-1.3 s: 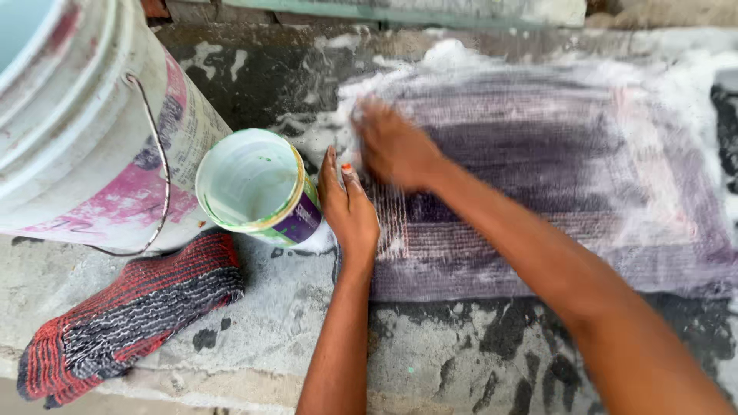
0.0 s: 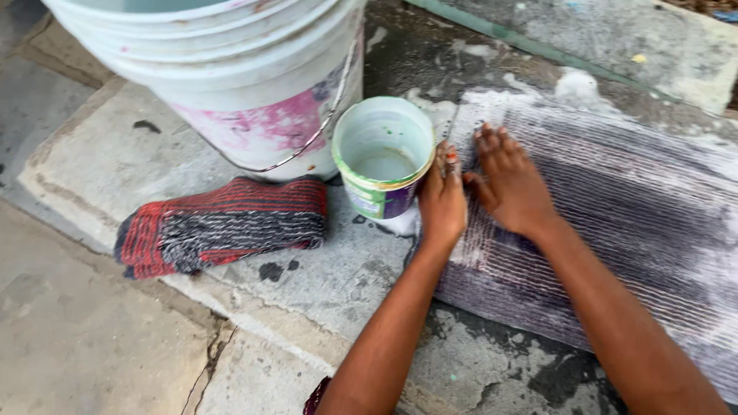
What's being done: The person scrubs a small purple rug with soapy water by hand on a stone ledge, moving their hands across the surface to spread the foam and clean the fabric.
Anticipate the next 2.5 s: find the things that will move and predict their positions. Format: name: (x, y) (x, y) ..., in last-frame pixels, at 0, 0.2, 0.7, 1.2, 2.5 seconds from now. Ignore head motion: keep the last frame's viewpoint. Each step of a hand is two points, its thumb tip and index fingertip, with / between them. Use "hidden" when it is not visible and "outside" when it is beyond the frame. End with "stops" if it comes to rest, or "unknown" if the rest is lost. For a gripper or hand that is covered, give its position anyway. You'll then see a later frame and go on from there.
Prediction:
left hand: (452, 160)/(443, 143) (448, 163)/(444, 143) (440, 164)/(443, 148) stops
right hand: (471, 179)/(479, 136) (455, 250)/(459, 208) (473, 167)/(482, 128) (460, 228)/(455, 196) (457, 141)/(465, 108)

